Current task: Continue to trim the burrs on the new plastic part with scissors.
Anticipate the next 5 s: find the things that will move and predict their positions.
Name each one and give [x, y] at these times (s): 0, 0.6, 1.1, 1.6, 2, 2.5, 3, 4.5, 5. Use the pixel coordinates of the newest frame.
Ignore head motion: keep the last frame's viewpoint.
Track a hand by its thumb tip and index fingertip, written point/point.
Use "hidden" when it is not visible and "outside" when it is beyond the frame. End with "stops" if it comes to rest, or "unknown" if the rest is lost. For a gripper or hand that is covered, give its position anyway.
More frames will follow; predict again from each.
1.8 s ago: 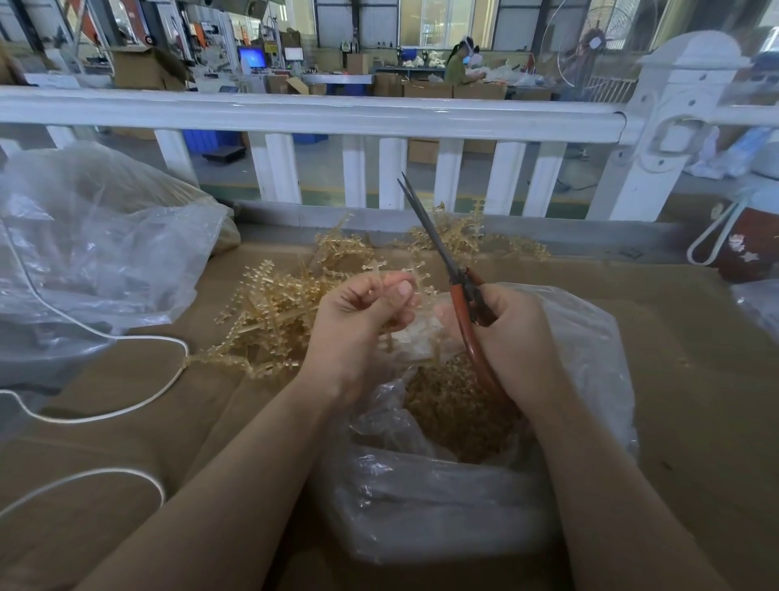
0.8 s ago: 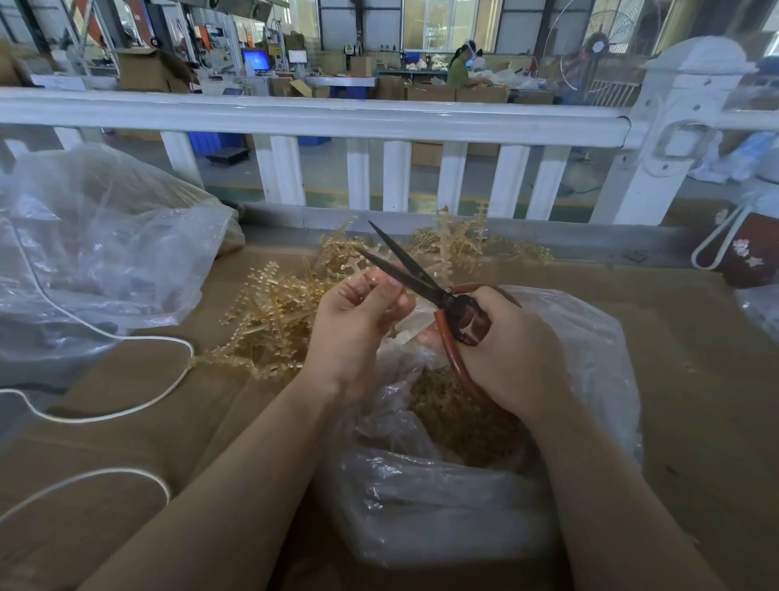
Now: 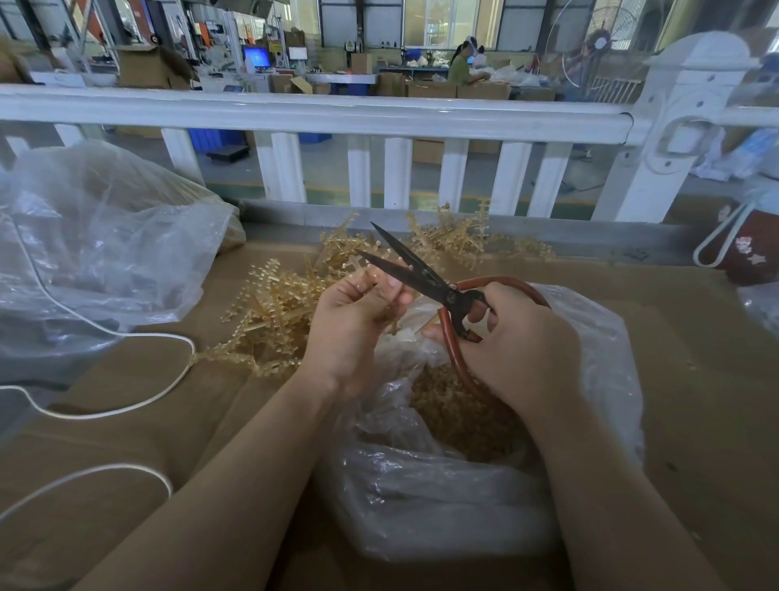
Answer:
red-handled scissors: [456, 302] [456, 299] [457, 299] [458, 300] [459, 301] [456, 302] [454, 303] [498, 264] [494, 268]
translucent amber plastic part: [396, 286] [395, 287] [396, 287] [397, 284] [398, 288] [394, 286] [394, 289] [426, 267] [435, 282]
left hand: [398, 283]/[404, 286] [396, 281]/[400, 276] [403, 279]/[406, 275] [389, 269]/[404, 268] [397, 276]/[406, 282] [392, 273]/[401, 275] [394, 277]/[411, 272] [452, 326]/[451, 312] [445, 341]/[463, 320]
right hand: [430, 321]/[475, 324] [430, 321]/[479, 325] [428, 322]/[474, 327] [430, 323]/[475, 329] [432, 321]/[477, 325] [426, 323]/[471, 329] [424, 324]/[458, 320] [460, 280]/[467, 301] [460, 282]/[469, 301]

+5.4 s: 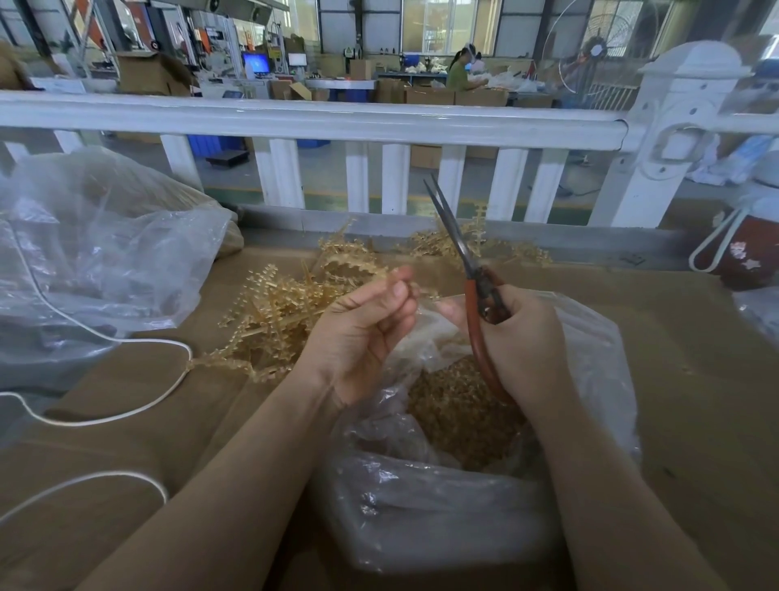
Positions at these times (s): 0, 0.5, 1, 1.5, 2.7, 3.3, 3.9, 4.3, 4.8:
red-handled scissors: [476, 279] [449, 309] [448, 309] [449, 308] [448, 307] [447, 307] [457, 289] [456, 288] [449, 306]
translucent amber plastic part: [389, 274] [352, 262] [349, 260] [347, 260] [374, 257] [388, 283] [414, 300] [406, 281] [383, 266]
left hand: [407, 294]/[416, 274] [389, 280]/[391, 272] [393, 282]/[392, 289] [390, 279]/[385, 278] [389, 287]/[392, 294] [407, 299]/[409, 306] [434, 323]/[432, 322] [418, 304]/[421, 308] [398, 286]/[400, 300]
right hand: [439, 300]/[456, 310] [413, 336]/[448, 317] [416, 335]/[446, 325] [417, 335]/[448, 329] [419, 336]/[458, 334] [420, 332]/[448, 327] [433, 317]/[444, 327] [432, 310]/[443, 319] [411, 336]/[450, 318]

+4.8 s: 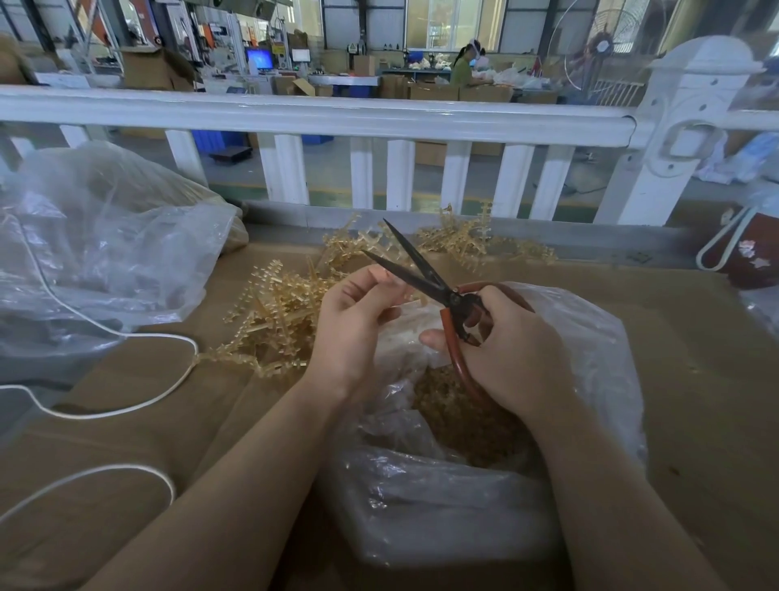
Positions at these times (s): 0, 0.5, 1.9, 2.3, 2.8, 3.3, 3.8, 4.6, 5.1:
left hand: [404, 282]/[406, 297] [403, 280]/[398, 301] [398, 284]/[407, 283] [398, 284]/[398, 294] [393, 282]/[389, 280] [397, 281]/[396, 276] [401, 282]/[406, 274] [400, 282]/[404, 282] [399, 281]/[402, 279]
right hand: [417, 332]/[455, 315] [421, 330]/[466, 333] [423, 327]/[462, 323] [425, 326]/[460, 327] [424, 329]/[468, 335] stops

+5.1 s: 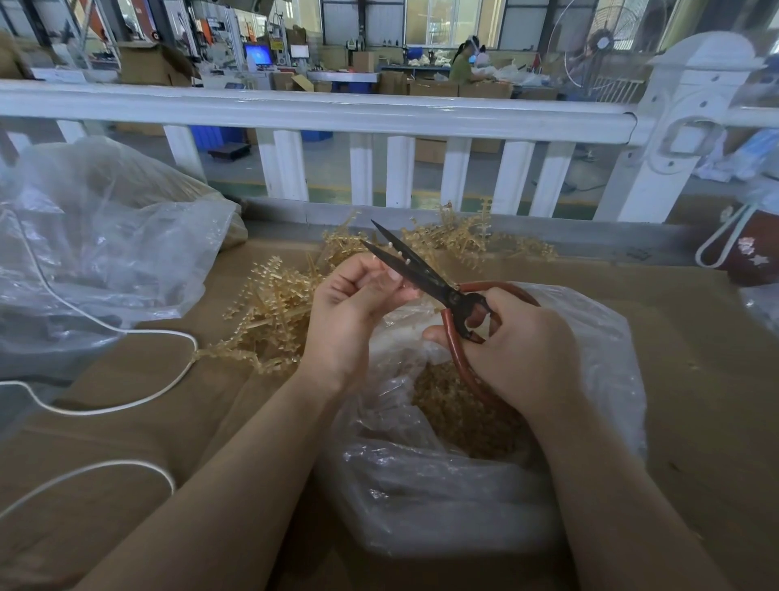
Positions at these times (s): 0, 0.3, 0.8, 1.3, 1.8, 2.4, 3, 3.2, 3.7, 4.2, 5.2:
red-handled scissors: [458, 301] [456, 302] [459, 301] [458, 302] [456, 303] [455, 303] [482, 279] [482, 278] [477, 283] [475, 283] [457, 303]
translucent amber plastic part: [392, 255] [392, 254] [394, 264] [394, 264] [394, 269] [393, 269] [428, 294] [439, 306] [428, 279] [379, 236] [380, 242]
left hand: [400, 277]/[403, 275] [396, 278]/[403, 276] [400, 280]/[408, 274] [393, 272]/[408, 270] [397, 285]/[415, 274] [399, 281]/[414, 274] [408, 309]/[414, 306] [428, 319]/[436, 319] [429, 287]/[441, 301] [397, 270]/[405, 248] [406, 278]/[409, 266]
right hand: [427, 326]/[467, 327] [427, 326]/[463, 322] [428, 324]/[465, 322] [429, 324]/[468, 327] [426, 325]/[464, 324] [426, 327]/[454, 320] [460, 299]/[471, 314] [463, 299]/[474, 319] [451, 301]/[464, 314] [442, 306]/[466, 307] [423, 328]/[459, 320]

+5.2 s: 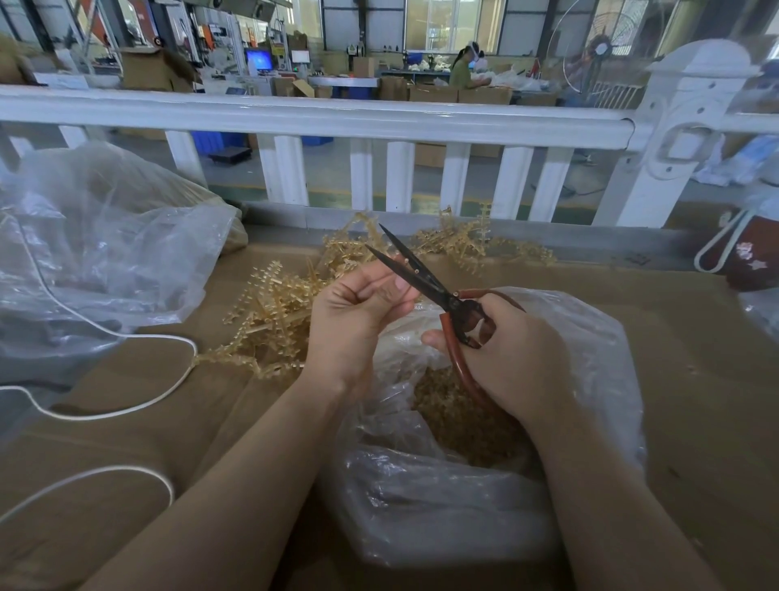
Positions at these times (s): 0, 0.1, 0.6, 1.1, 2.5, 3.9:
right hand: [422, 334]/[458, 325] [423, 332]/[457, 326] [425, 332]/[457, 325] [426, 330]/[452, 322] [423, 329]/[460, 323] [423, 330]/[442, 319]

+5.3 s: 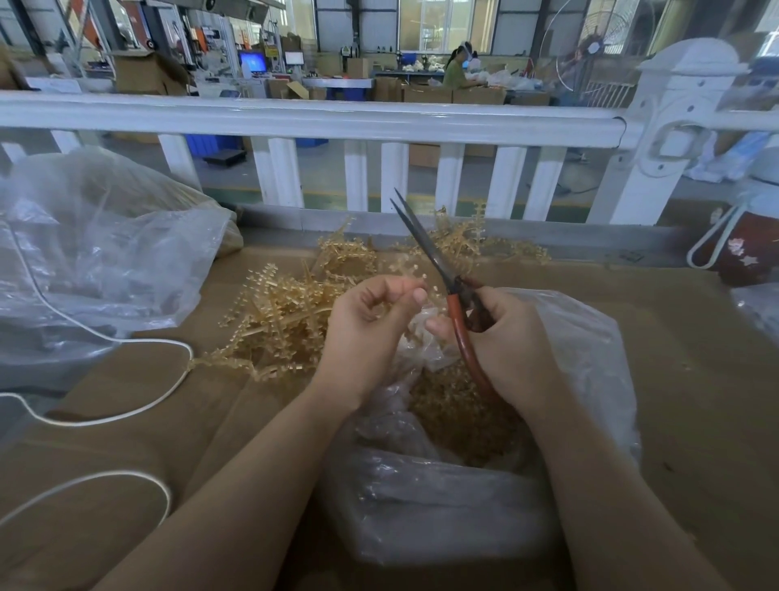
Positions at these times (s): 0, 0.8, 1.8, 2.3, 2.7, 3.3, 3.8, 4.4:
red-handled scissors: [458, 290] [450, 309] stops
translucent amber plastic part: [414, 280] [393, 289] [389, 289] [391, 291] [391, 292] [389, 295] [398, 304] [396, 304]
left hand: [420, 292]/[422, 301] [388, 284]/[406, 279] [381, 280]/[388, 281] [394, 286]/[408, 283] [395, 283]/[405, 285] [378, 277]/[387, 271] [395, 286]/[405, 278] [399, 292]/[409, 283]
right hand: [421, 318]/[441, 312] [418, 338]/[456, 316] [420, 335]/[461, 324] [419, 336]/[454, 318] [422, 334]/[459, 328] [420, 335]/[447, 313] [426, 327]/[458, 313] [435, 324]/[456, 314]

